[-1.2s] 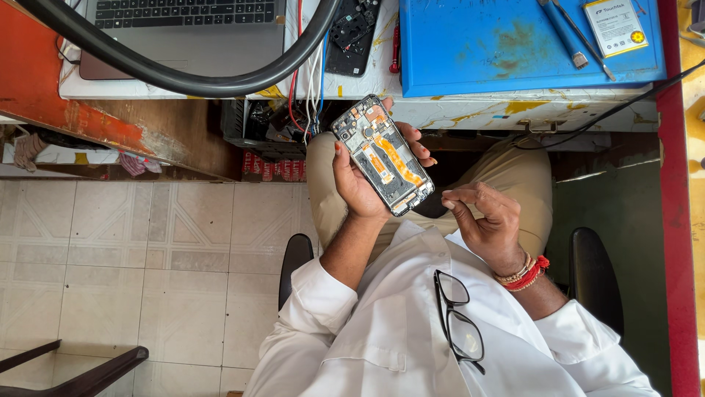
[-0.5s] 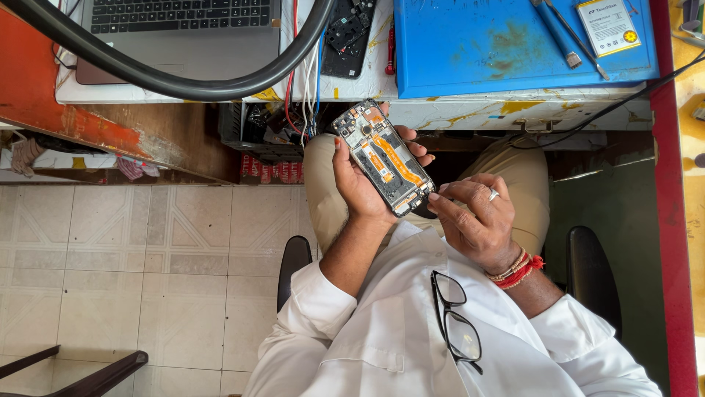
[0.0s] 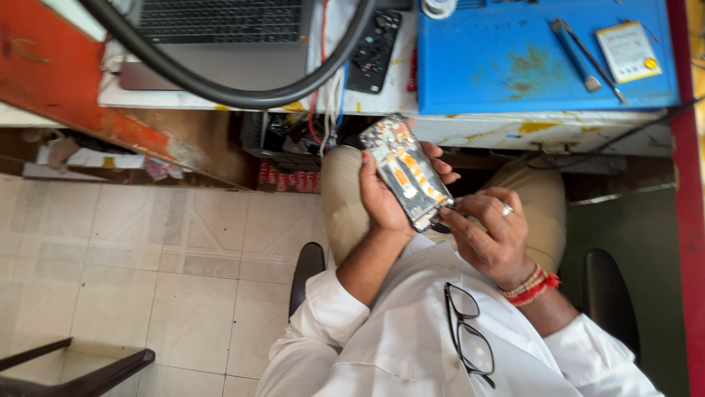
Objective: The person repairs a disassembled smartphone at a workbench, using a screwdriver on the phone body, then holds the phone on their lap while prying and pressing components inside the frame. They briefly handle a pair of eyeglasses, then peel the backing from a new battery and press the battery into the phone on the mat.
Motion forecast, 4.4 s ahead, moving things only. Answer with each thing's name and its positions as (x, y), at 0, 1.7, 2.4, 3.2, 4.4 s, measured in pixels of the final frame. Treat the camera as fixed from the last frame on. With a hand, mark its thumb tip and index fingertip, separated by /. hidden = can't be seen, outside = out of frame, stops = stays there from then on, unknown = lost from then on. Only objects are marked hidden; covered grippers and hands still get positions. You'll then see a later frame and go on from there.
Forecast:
opened smartphone with orange flex cables: (407, 172) (362, 184) (356, 201) (389, 204) (396, 211)
left hand: (362, 151)/(409, 120) (316, 165)/(367, 136) (318, 175)/(370, 156) (364, 179)/(384, 175) (384, 187)/(385, 189)
right hand: (446, 213)/(444, 210) (470, 198)/(478, 194) (398, 171)/(397, 171) (396, 180)/(395, 181) (407, 180)/(403, 182)

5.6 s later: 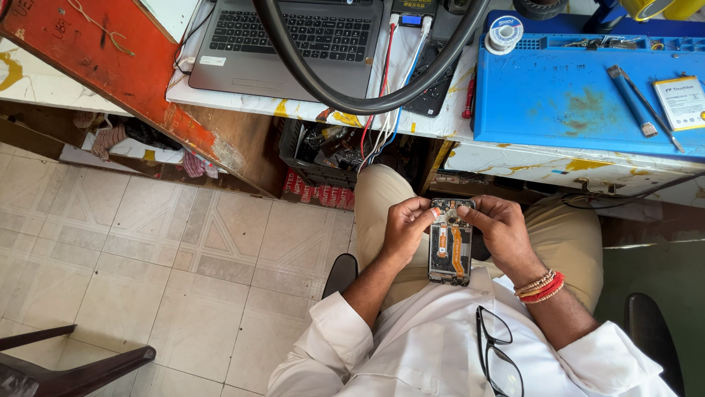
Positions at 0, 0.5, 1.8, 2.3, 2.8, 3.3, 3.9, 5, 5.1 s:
opened smartphone with orange flex cables: (451, 240) (445, 232) (416, 212) (421, 216) stops
left hand: (438, 209)/(442, 208) (436, 213)/(438, 214) (396, 194)/(427, 175) (404, 192)/(434, 184) (410, 192)/(439, 188) stops
right hand: (461, 209)/(460, 215) (469, 208)/(458, 205) (455, 240)/(452, 234) (459, 252)/(448, 243) (460, 258)/(447, 244) (458, 254)/(449, 243) (456, 252)/(450, 241) stops

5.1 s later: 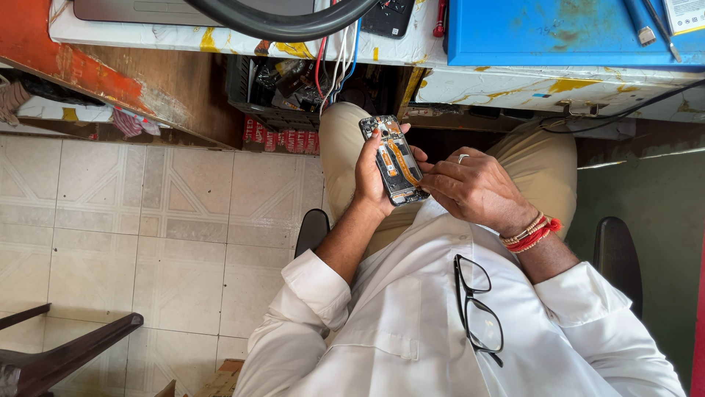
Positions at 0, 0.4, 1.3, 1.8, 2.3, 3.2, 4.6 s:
opened smartphone with orange flex cables: (394, 160) (390, 157) (374, 150) (392, 137) (482, 71) (535, 4) (535, 4)
white phone battery with yellow edges: (686, 14) (686, 14) (686, 14) (686, 14) (686, 14) (686, 14) (541, 88)
left hand: (373, 129)/(408, 123) (363, 130)/(402, 119) (356, 126)/(394, 103) (381, 111)/(418, 85) (470, 41)/(496, 5) (576, 13)/outside (555, 44)/(553, 36)
right hand: (428, 191)/(424, 181) (425, 198)/(427, 185) (430, 191)/(426, 174) (456, 186)/(456, 168) (506, 113)/(566, 46) outside (601, 56)/(559, 39)

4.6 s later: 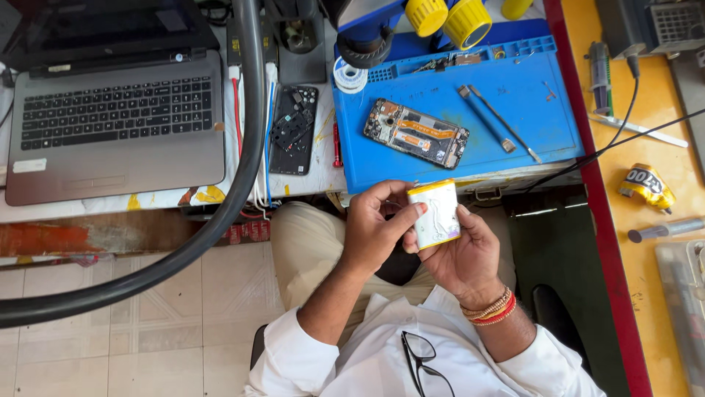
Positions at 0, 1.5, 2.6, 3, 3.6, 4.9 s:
white phone battery with yellow edges: (434, 214) (424, 244) (436, 255) (418, 260) (403, 270) (448, 103)
left hand: (419, 204)/(417, 193) (389, 327)/(386, 320) (408, 329)/(402, 319) (399, 328)/(401, 317) (397, 329)/(399, 314) (350, 221)/(345, 213)
right hand: (462, 207)/(424, 195) (409, 313)/(407, 291) (419, 325)/(415, 309) (417, 304)/(397, 299) (404, 334)/(399, 316) (494, 97)/(483, 88)

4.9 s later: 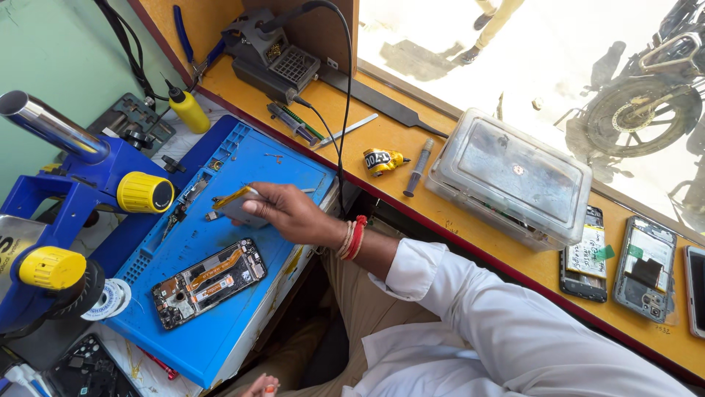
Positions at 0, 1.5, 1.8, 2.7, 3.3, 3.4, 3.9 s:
white phone battery with yellow edges: (241, 207) (207, 277) (194, 277) (159, 311) (156, 312) (156, 311) (162, 317)
left hand: (272, 362)/(264, 358) (309, 392)/(285, 367) outside/(277, 385) outside outside/(269, 396) outside/(264, 392) (138, 380)/(99, 360)
right hand: (244, 206)/(234, 202) (218, 299)/(181, 249) (207, 301)/(171, 268) (171, 331)/(129, 315) (170, 330)/(124, 314) (168, 330)/(122, 314) (167, 337)/(126, 316)

